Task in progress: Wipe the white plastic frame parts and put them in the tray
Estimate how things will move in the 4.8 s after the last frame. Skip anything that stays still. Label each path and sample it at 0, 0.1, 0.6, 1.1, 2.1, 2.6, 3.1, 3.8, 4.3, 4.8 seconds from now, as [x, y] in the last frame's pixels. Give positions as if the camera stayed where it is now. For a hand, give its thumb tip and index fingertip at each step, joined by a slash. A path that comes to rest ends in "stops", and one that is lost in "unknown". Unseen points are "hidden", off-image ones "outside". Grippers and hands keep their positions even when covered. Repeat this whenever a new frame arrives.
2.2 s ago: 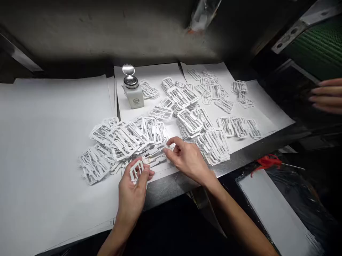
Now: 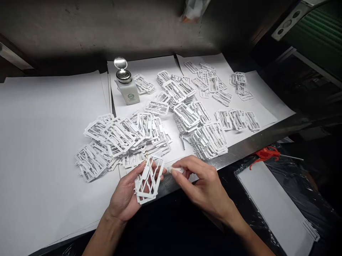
stack of white plastic frames: [145, 186] [146, 187] [147, 188] [146, 182] [151, 184] [150, 180] [149, 179] [147, 176] stops
small white wiping cloth: [175, 171] [173, 166] [170, 157] [178, 201] [174, 157] [170, 184] [169, 177] [170, 183] [177, 181] [168, 196]
white plastic frame: [151, 178] [151, 178] [153, 180] [162, 173] [152, 182] [151, 178] [150, 177] [148, 175] stops
left hand: [146, 166]/[155, 163] [147, 166]/[156, 163] [149, 166]/[157, 162] [148, 162]/[157, 160] [146, 159]/[165, 165] [144, 157]/[162, 162] [142, 156]/[160, 159] [138, 155]/[155, 158] [141, 156]/[157, 154] [140, 157]/[154, 153]
right hand: [176, 173]/[171, 170] [176, 167]/[171, 165] [169, 158]/[165, 157] [167, 186]/[174, 196] [172, 158]/[170, 156] [169, 185]/[163, 184] [169, 179]/[163, 175] [172, 185]/[166, 185] [170, 170]/[175, 181] [162, 181]/[166, 193]

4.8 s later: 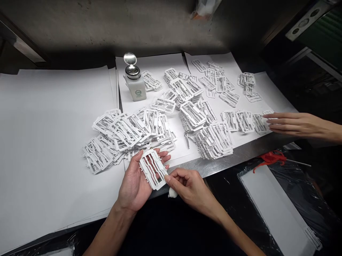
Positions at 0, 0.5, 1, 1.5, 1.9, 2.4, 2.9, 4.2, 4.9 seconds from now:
stack of white plastic frames: [153, 170] [153, 170] [158, 188] [145, 199] [135, 182] [138, 182] [140, 183] [141, 177] [151, 182]
small white wiping cloth: [173, 192] [177, 188] [205, 203] [166, 159] [172, 154] [185, 175] [190, 167] [188, 164] [177, 153]
white plastic frame: [154, 169] [158, 167] [172, 201] [146, 197] [135, 182] [139, 182] [140, 183] [141, 177] hidden
white plastic frame: [163, 146] [163, 146] [163, 146] [163, 146] [158, 150] [163, 166] [164, 168] [169, 161] [156, 173]
left hand: [146, 152]/[160, 149] [146, 153]/[159, 150] [159, 160]/[175, 172] [152, 176]/[163, 173] [141, 161]/[144, 156] [147, 162]/[145, 157] [151, 164]/[148, 158] [151, 161]/[148, 154] [147, 160]/[157, 157]
right hand: [168, 177]/[171, 189] [171, 172]/[172, 182] [188, 199]/[195, 200] [154, 150]/[158, 154] [169, 143]/[173, 142] [176, 163]/[183, 168] [188, 156]/[186, 162] [183, 166]/[179, 168] [179, 158]/[176, 148]

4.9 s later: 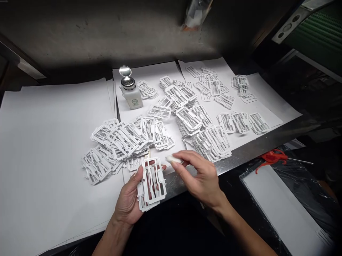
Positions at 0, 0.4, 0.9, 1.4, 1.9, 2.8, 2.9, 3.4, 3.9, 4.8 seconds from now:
stack of white plastic frames: [150, 191] [148, 191] [145, 186] [144, 186] [151, 215] [140, 189] [142, 187] [144, 188] stops
small white wiping cloth: [173, 160] [171, 158] [178, 181] [163, 197] [166, 183] [171, 162] [174, 163] [184, 174] [188, 169] [189, 167]
white plastic frame: [154, 181] [152, 181] [147, 177] [149, 176] [152, 214] [142, 189] [144, 186] hidden hidden hidden
white plastic frame: hidden hidden hidden hidden hidden [162, 138] [168, 140] [157, 167] stops
left hand: [145, 168]/[155, 164] [144, 168]/[155, 165] [137, 165]/[149, 160] [137, 166]/[148, 160] [157, 180]/[175, 199] [145, 167]/[150, 159] [148, 165]/[152, 156] [157, 167]/[154, 155] [159, 168]/[154, 158] [154, 169]/[150, 158]
right hand: [175, 164]/[171, 155] [172, 159]/[167, 155] [179, 183]/[174, 183] [164, 184]/[163, 192] [165, 194]/[163, 198] [169, 148]/[170, 155] [174, 152]/[175, 158] [183, 166]/[181, 170] [187, 170]/[185, 167] [187, 172]/[185, 167]

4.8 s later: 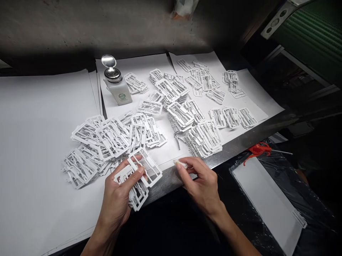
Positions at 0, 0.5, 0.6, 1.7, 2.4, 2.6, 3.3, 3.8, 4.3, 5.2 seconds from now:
stack of white plastic frames: [134, 190] [133, 189] [133, 190] [136, 192] [139, 195] [142, 196] [141, 190] [139, 190] [132, 193] [116, 201]
small white wiping cloth: [181, 164] [169, 182] [170, 176] [165, 191] [163, 195] [163, 160] [162, 195] [163, 188] [146, 125] [124, 165]
white plastic frame: [145, 167] [146, 168] [146, 168] [151, 170] [142, 184] [144, 185] [143, 180] [141, 180] [133, 188] hidden
white plastic frame: hidden hidden hidden hidden hidden hidden [137, 136] [137, 136] [136, 135] [117, 190]
left hand: [144, 168]/[140, 156] [144, 169]/[140, 155] [145, 169]/[140, 156] [147, 169]/[145, 158] [131, 167]/[144, 159] [135, 168]/[146, 159] [135, 165]/[144, 157] [132, 166]/[139, 156] [129, 170]/[132, 159] [111, 177]/[126, 166]
right hand: [179, 169]/[177, 164] [169, 182]/[167, 184] [170, 178]/[168, 178] [163, 180]/[161, 185] [160, 201]/[159, 197] [163, 164]/[160, 156] [163, 198]/[159, 201] [163, 192]/[156, 191] [145, 130]/[141, 124] [105, 159]/[103, 155]

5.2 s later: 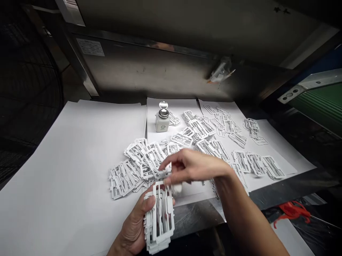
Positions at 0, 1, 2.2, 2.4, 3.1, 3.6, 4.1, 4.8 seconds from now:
stack of white plastic frames: [159, 222] [148, 218] [159, 215] [158, 216] [160, 216] [155, 226] [166, 237] [167, 240]
small white wiping cloth: [177, 188] [164, 144] [175, 220] [178, 216] [169, 205] [203, 205] [200, 208] [193, 180]
white plastic frame: [163, 210] [151, 201] [161, 197] [158, 196] [162, 196] [184, 197] [180, 213] [177, 212]
left hand: [159, 195]/[165, 189] [144, 188]/[155, 184] [155, 185]/[163, 181] [152, 185]/[160, 180] [155, 184]/[164, 178] [164, 200]/[170, 196] [174, 203]/[185, 204] [173, 204]/[181, 202]
right hand: [166, 179]/[159, 174] [163, 144]/[161, 145] [176, 228]/[170, 226] [177, 221]/[172, 220] [178, 220]/[168, 207] [201, 195]/[201, 197] [193, 198]/[196, 202] [193, 181]/[191, 181]

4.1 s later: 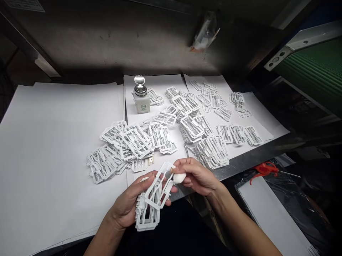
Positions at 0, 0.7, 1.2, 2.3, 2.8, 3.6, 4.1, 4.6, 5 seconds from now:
stack of white plastic frames: [148, 206] [150, 209] [150, 208] [150, 196] [148, 193] [149, 192] [147, 194] [148, 193] [152, 198]
small white wiping cloth: [180, 178] [174, 155] [176, 155] [171, 184] [159, 193] [163, 184] [161, 191] [165, 189] [165, 187]
white plastic frame: [162, 185] [161, 184] [159, 183] [156, 171] [156, 171] [155, 171] [153, 173] [154, 173] [156, 174]
left hand: [155, 178]/[166, 177] [156, 179]/[164, 176] [155, 177]/[163, 176] [151, 169]/[157, 165] [156, 170]/[156, 163] [157, 171]/[156, 165] [152, 166]/[156, 169] [152, 166]/[156, 166] [149, 165]/[158, 166]
right hand: [173, 170]/[176, 173] [173, 155]/[172, 156] [177, 155]/[174, 153] [177, 189]/[172, 184] [164, 195]/[156, 193] [168, 188]/[162, 185] [163, 193]/[155, 192] [166, 194]/[158, 191] [169, 190]/[162, 187]

